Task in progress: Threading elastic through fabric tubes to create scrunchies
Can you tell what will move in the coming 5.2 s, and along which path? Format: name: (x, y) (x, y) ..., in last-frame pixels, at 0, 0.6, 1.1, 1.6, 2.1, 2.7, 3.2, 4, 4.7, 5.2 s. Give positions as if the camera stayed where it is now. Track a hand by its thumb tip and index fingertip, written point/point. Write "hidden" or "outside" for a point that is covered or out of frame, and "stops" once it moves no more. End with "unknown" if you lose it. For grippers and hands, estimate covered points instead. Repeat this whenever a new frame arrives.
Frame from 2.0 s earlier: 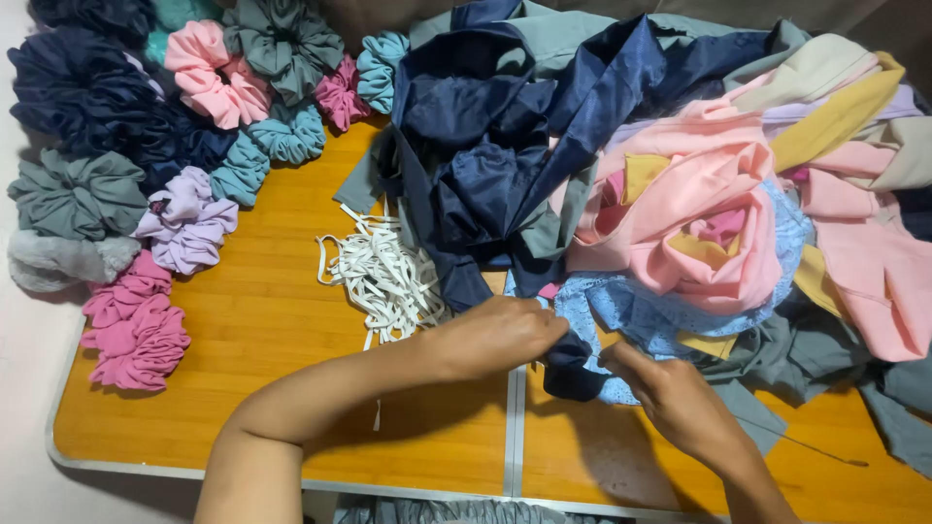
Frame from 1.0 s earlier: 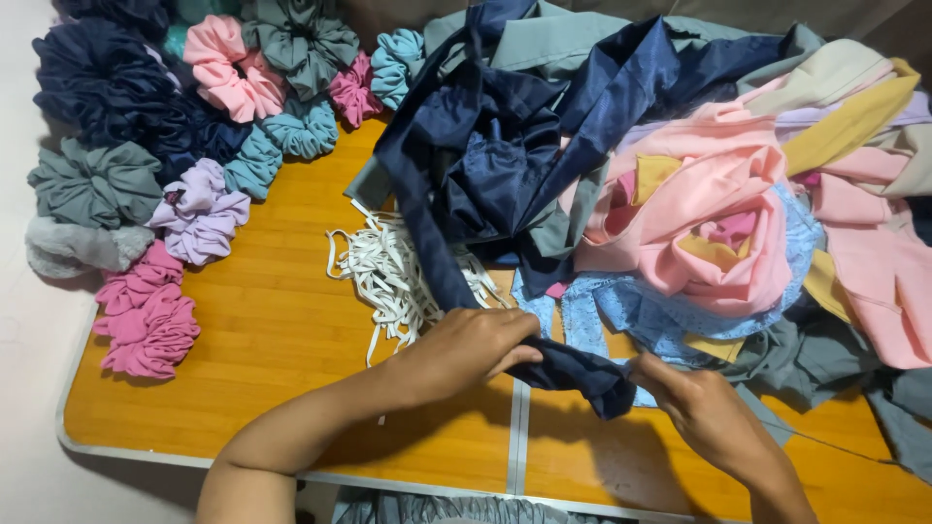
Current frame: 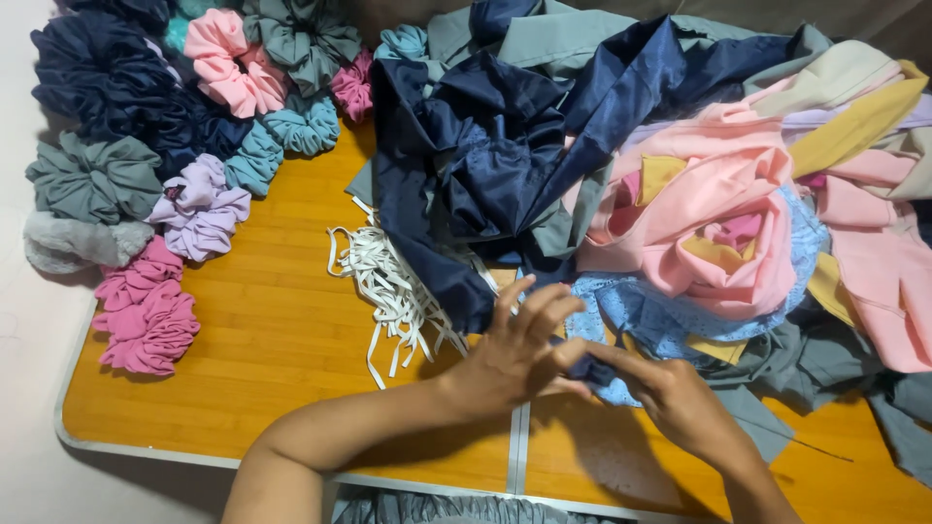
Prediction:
navy satin fabric tube: (425, 245) (437, 258) (443, 235) (411, 240) (409, 250) (403, 247) (398, 258) (416, 237) (429, 259) (415, 268)
thin metal wire loop turner: (743, 421) (803, 432) (758, 394) (754, 388) (745, 392) (673, 356) (651, 361) (646, 364) (637, 366) (675, 374)
left hand: (597, 403)/(580, 339) (373, 249)/(410, 225) (323, 234)/(349, 156) (551, 325)/(560, 300) (583, 358)/(561, 337) (549, 325)/(544, 311) (560, 351)/(546, 343) (509, 320)/(517, 290) (656, 409)/(641, 328) (515, 317)/(532, 317)
right hand: (631, 380)/(589, 345) (677, 383)/(633, 359) (689, 349)/(652, 334) (679, 356)/(644, 342) (646, 359)/(617, 349) (683, 373)/(673, 353) (678, 385)/(658, 369) (678, 390)/(651, 371) (648, 390)/(624, 373) (703, 401)/(673, 379)

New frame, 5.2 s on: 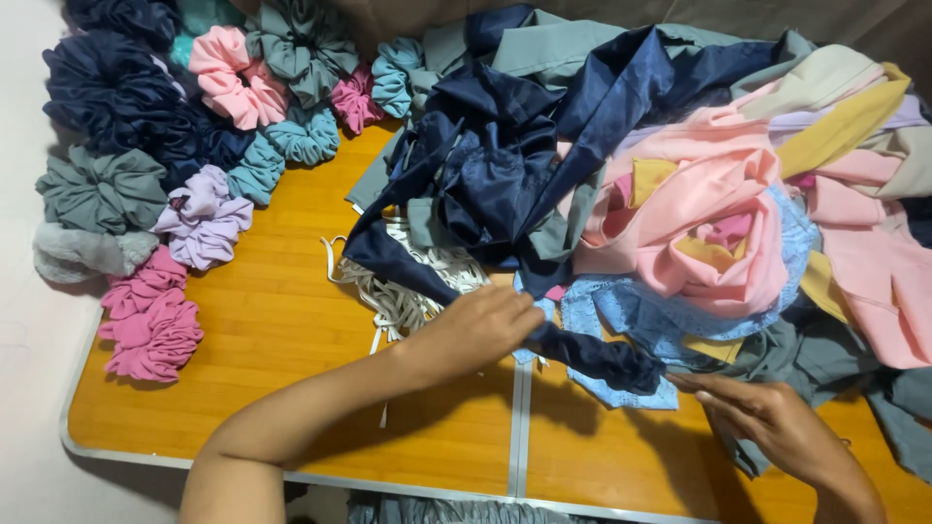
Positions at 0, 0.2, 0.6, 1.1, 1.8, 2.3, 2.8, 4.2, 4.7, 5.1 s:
navy satin fabric tube: (415, 274) (418, 280) (445, 317) (471, 248) (489, 249) (504, 241) (568, 312) (553, 318) (503, 296) (555, 314)
left hand: (513, 320)/(530, 320) (554, 342)/(563, 346) (644, 399)/(657, 354) (494, 298)/(560, 292) (356, 181)/(373, 143) (379, 181)/(373, 142) (553, 315)/(546, 283) (535, 327)/(519, 299) (674, 397)/(661, 335) (536, 321)/(540, 241)
right hand: (701, 401)/(672, 380) (698, 402)/(664, 378) (648, 393)/(635, 320) (699, 403)/(658, 358) (744, 413)/(703, 378) (767, 381)/(724, 349) (749, 391)/(706, 346) (703, 382)/(663, 359) (668, 377)/(640, 356) (720, 400)/(678, 371)

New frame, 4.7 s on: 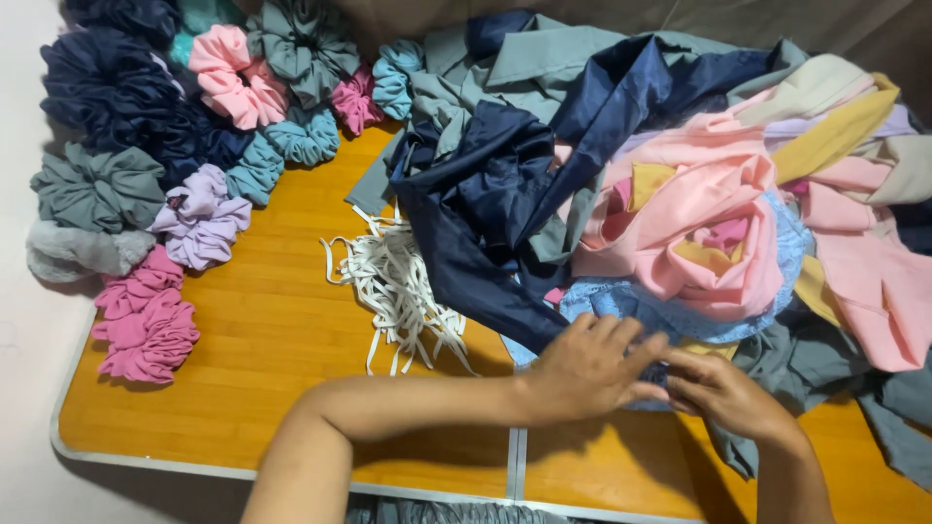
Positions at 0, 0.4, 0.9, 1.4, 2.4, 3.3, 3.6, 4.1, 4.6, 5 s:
navy satin fabric tube: (502, 298) (553, 316) (487, 299) (556, 313) (540, 363) (580, 349) (558, 319) (541, 266) (554, 269) (589, 299)
left hand: (673, 398)/(660, 337) (537, 322)/(541, 243) (607, 380)/(605, 345) (539, 333)/(557, 254) (531, 342)/(524, 329) (597, 391)/(608, 287) (509, 276)/(507, 296) (468, 240)/(454, 201) (489, 256)/(502, 223) (571, 285)/(555, 277)
right hand: (665, 379)/(637, 359) (716, 402)/(675, 374) (673, 381)/(646, 357) (695, 395)/(657, 360) (722, 422)/(675, 400) (661, 366)/(625, 347) (739, 392)/(688, 353) (749, 326)/(717, 297) (713, 328)/(681, 298) (684, 343)/(636, 302)

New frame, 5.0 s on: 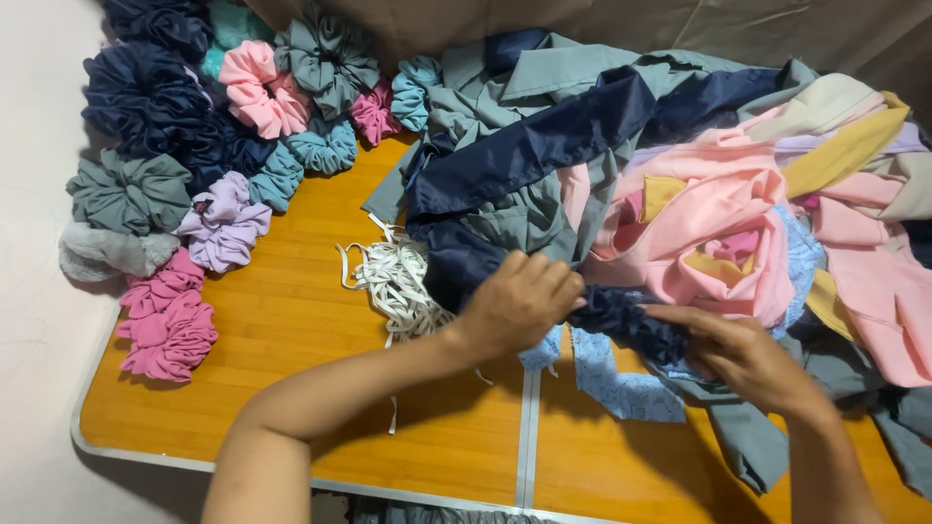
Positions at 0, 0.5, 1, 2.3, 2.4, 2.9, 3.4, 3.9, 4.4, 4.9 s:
navy satin fabric tube: (600, 309) (582, 326) (583, 319) (597, 328) (599, 330) (566, 311) (593, 336) (581, 319) (609, 356) (596, 356)
thin metal wire loop turner: hidden hidden hidden hidden hidden (720, 353) (683, 357) (729, 386) (698, 376) (676, 376)
left hand: (582, 294)/(566, 286) (503, 287)/(584, 282) (472, 270)/(480, 270) (535, 315)/(538, 302) (544, 308)/(548, 308) (502, 306)/(508, 288) (568, 325)/(560, 319) (503, 311)/(477, 273) (590, 357)/(564, 348) (565, 360)/(554, 342)
right hand: (695, 354)/(646, 313) (736, 382)/(693, 350) (777, 386)/(735, 358) (738, 374)/(693, 347) (728, 372)/(684, 344) (794, 387)/(767, 368) (732, 377)/(719, 388) (786, 395)/(771, 400) (737, 388)/(723, 404) (702, 391)/(678, 351)

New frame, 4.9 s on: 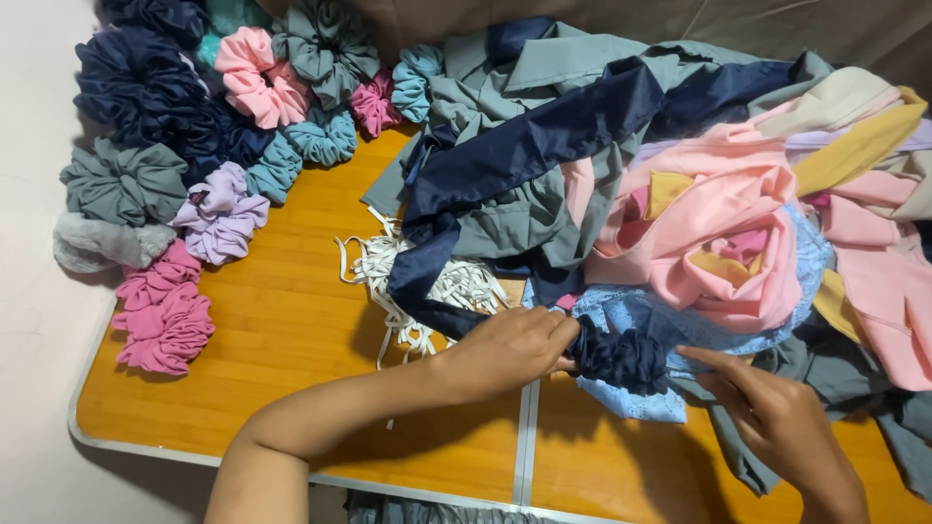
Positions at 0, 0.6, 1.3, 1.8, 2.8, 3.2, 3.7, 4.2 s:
navy satin fabric tube: (600, 354) (623, 362) (611, 361) (598, 352) (599, 357) (606, 341) (597, 350) (617, 367)
left hand: (568, 358)/(558, 340) (599, 399)/(626, 313) (584, 365)/(573, 351) (478, 331)/(461, 302) (483, 348)/(480, 299) (465, 284)/(477, 272) (505, 303)/(512, 308) (621, 436)/(621, 313)
right hand: (707, 391)/(684, 350) (709, 396)/(675, 364) (699, 382)/(658, 363) (746, 394)/(708, 375) (733, 390)/(701, 371) (740, 388)/(713, 365) (715, 382)/(686, 362) (694, 383)/(664, 368)

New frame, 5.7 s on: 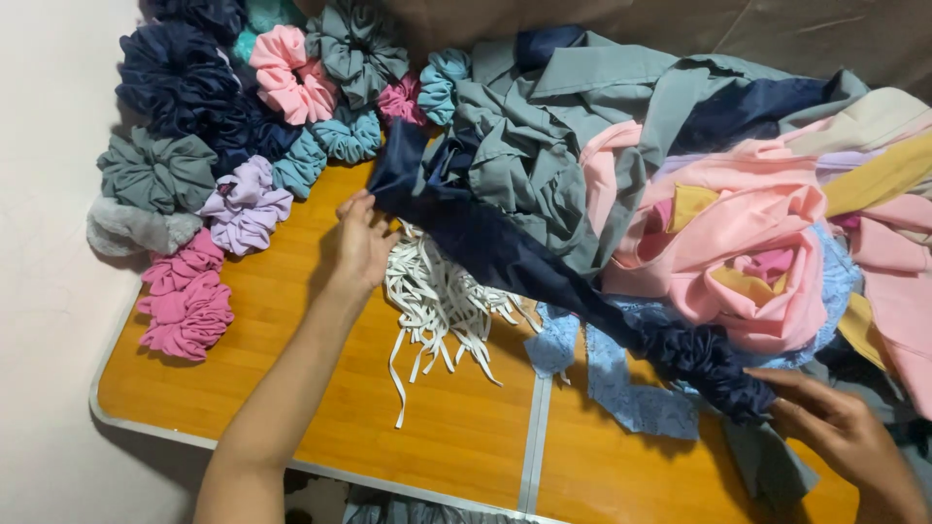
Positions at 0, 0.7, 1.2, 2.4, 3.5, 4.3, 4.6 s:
navy satin fabric tube: (597, 309) (613, 339) (648, 351) (611, 355) (618, 354) (639, 339) (621, 336)
left hand: (373, 204)/(369, 196) (526, 303)/(511, 281) (617, 349)/(639, 314) (552, 344)/(575, 244) (548, 326)/(592, 324) (591, 326)/(635, 308) (566, 286)/(609, 284)
right hand: (776, 405)/(750, 376) (775, 412)/(746, 385) (727, 388)/(702, 365) (738, 403)/(713, 383) (729, 399)/(705, 379) (717, 388)/(697, 363) (708, 385)/(687, 362)

